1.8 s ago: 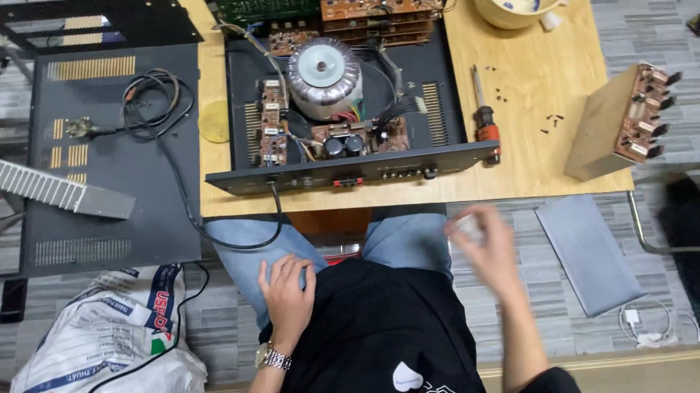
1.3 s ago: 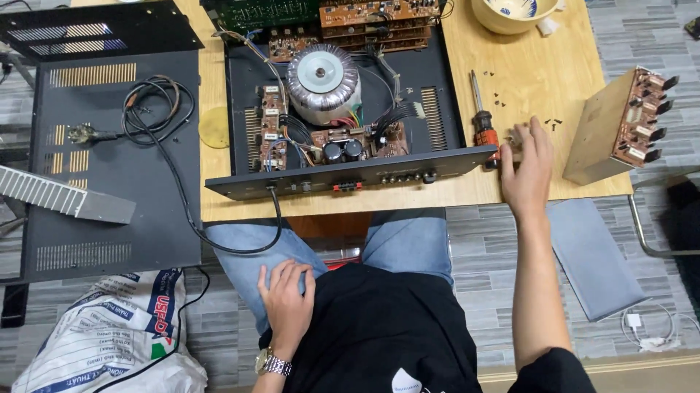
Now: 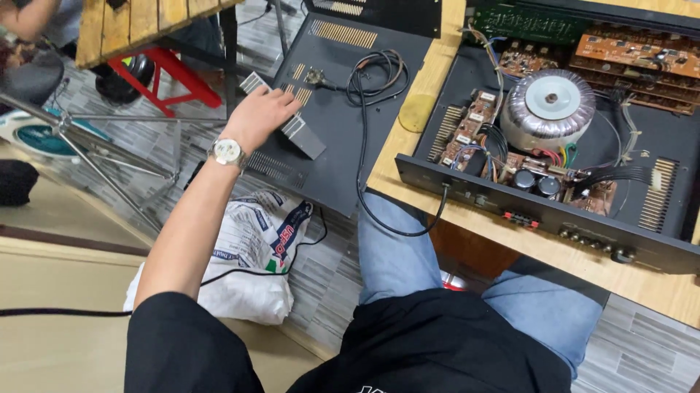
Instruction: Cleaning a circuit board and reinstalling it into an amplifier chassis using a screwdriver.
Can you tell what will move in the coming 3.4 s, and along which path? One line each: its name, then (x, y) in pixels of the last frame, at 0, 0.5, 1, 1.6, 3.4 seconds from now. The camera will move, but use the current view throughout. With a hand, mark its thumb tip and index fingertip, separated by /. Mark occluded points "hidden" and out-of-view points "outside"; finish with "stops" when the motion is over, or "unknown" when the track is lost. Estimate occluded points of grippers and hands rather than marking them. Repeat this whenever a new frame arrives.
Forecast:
silver finned heatsink: (284, 118) (325, 67) (427, 81) (426, 103) (428, 102)
left hand: (269, 112)/(292, 104) (316, 68)/(321, 63) (421, 83)/(436, 83) (423, 116)/(431, 116) (438, 121)/(436, 120)

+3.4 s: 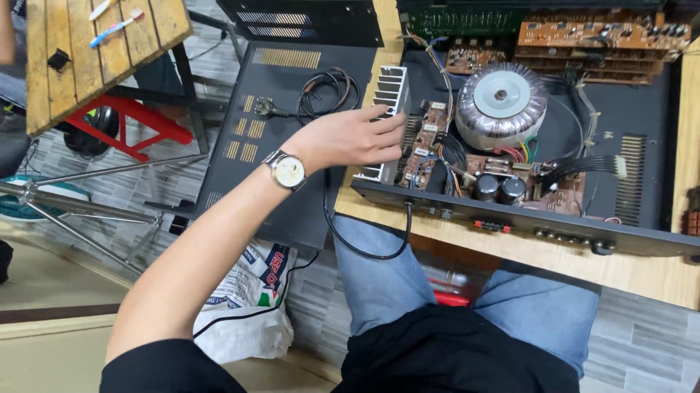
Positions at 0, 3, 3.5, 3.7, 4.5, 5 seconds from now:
silver finned heatsink: (386, 123) (397, 138) (393, 152) (395, 150) (396, 158) (396, 158)
open black amplifier chassis: (530, 122) (530, 122) (530, 122) (530, 122) (489, 140) (492, 131)
left hand: (399, 142)/(398, 140) (385, 154)/(400, 154) (379, 171)/(393, 170) (373, 154)/(401, 154) (359, 207)/(354, 189) (372, 219)/(370, 210)

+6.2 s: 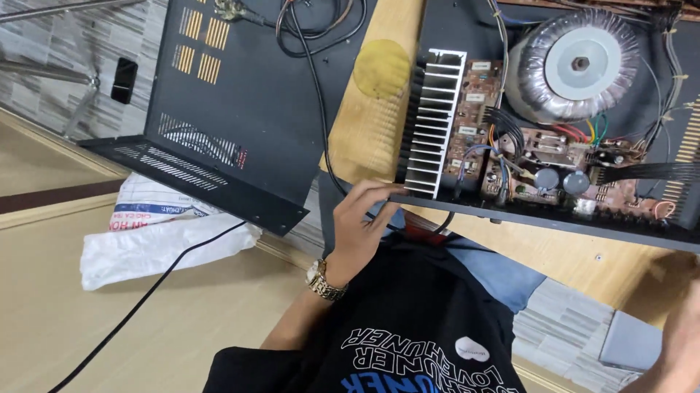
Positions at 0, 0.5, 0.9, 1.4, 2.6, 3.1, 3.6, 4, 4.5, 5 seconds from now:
silver finned heatsink: (434, 123) (434, 123) (434, 123) (434, 123) (434, 123) (429, 135) (437, 135) (434, 129) (455, 122) (427, 134)
open black amplifier chassis: (569, 104) (533, 129) stops
orange-handled screwdriver: (657, 225) (582, 230) (515, 234) (461, 180) (513, 74) (479, 43) (485, 48) (477, 43) (486, 20) (446, 50)
left hand: (402, 198)/(404, 190) (401, 202)/(400, 188) (402, 208)/(405, 193) (400, 210)/(405, 194) (402, 210)/(409, 201) (401, 208)/(407, 199) (405, 208)/(410, 197) (406, 207)/(408, 192) (407, 199)/(400, 199) (404, 182)/(396, 171)

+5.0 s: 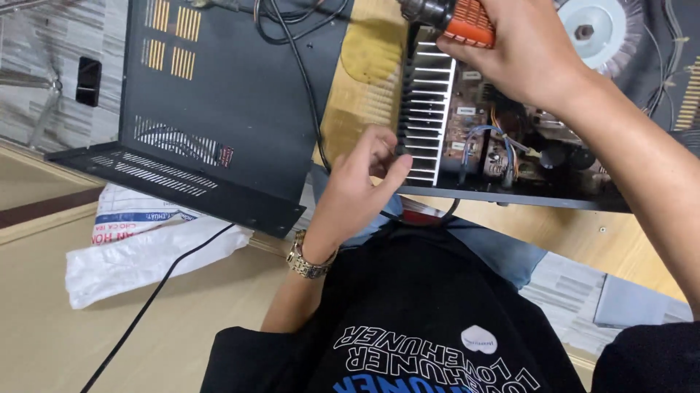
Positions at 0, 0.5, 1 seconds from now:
orange-handled screwdriver: (443, 13) (442, 23) (433, 28)
left hand: (408, 160)/(398, 149) (404, 155)/(404, 115) (399, 161)/(403, 120)
right hand: (449, 45)/(462, 17) (446, 39)/(460, 35) (443, 47)/(450, 33)

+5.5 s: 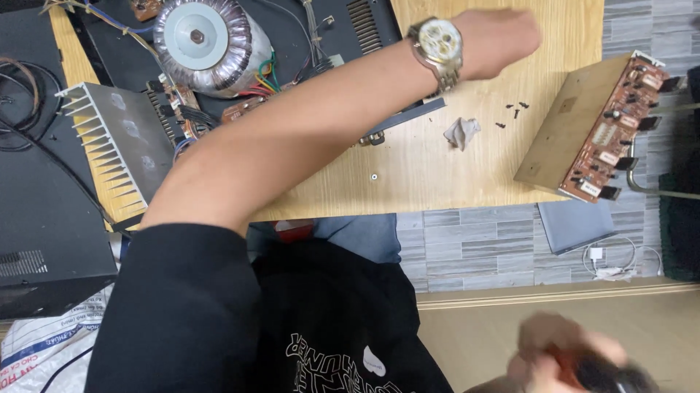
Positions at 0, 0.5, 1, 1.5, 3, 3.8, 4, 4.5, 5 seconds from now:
orange-handled screwdriver: (591, 371) (392, 296) (293, 338) (292, 333) (280, 328) (277, 300) (261, 293) (222, 282) (234, 295)
small screw: hidden hidden (136, 357) (147, 348) (234, 269) hidden hidden hidden hidden
left hand: (493, 46)/(500, 53) (282, 249)/(275, 247) (140, 351)/(125, 352) (149, 348)/(135, 344) (144, 241)/(126, 223) (133, 236)/(137, 254) (133, 237)/(139, 251) (132, 236)/(139, 251) (129, 238)/(131, 239)
right hand: (529, 346)/(563, 325) (390, 330)/(395, 290) (287, 371)/(303, 330) (288, 359)/(299, 326) (284, 349)/(284, 323) (279, 317)/(282, 297) (262, 308)/(265, 294) (227, 290)/(227, 288) (238, 307)/(237, 299)

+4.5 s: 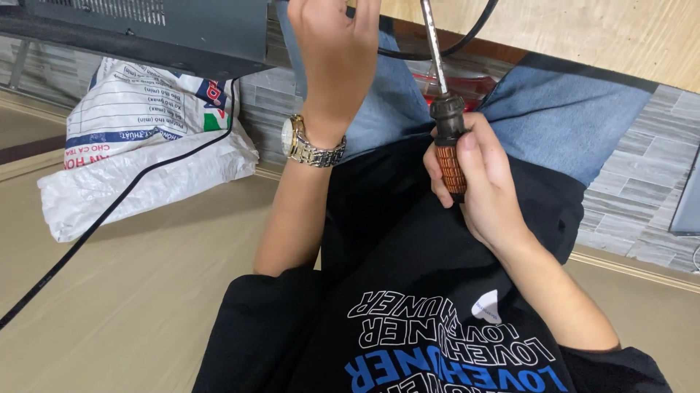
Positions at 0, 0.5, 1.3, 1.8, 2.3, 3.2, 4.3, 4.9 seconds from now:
orange-handled screwdriver: (448, 120) (461, 146) (486, 211) (521, 181) (522, 187) outside outside (548, 183)
left hand: outside/(357, 20) outside (393, 101)/(398, 106) (490, 201)/(494, 191) (493, 210)/(492, 202) (506, 235)/(505, 223) (516, 254)/(511, 244) (500, 212)/(507, 196)
right hand: (466, 133)/(440, 134) (478, 161)/(450, 155) (475, 236)/(473, 207) (503, 204)/(534, 173) (508, 214)/(538, 185) outside outside (503, 201)/(539, 175)

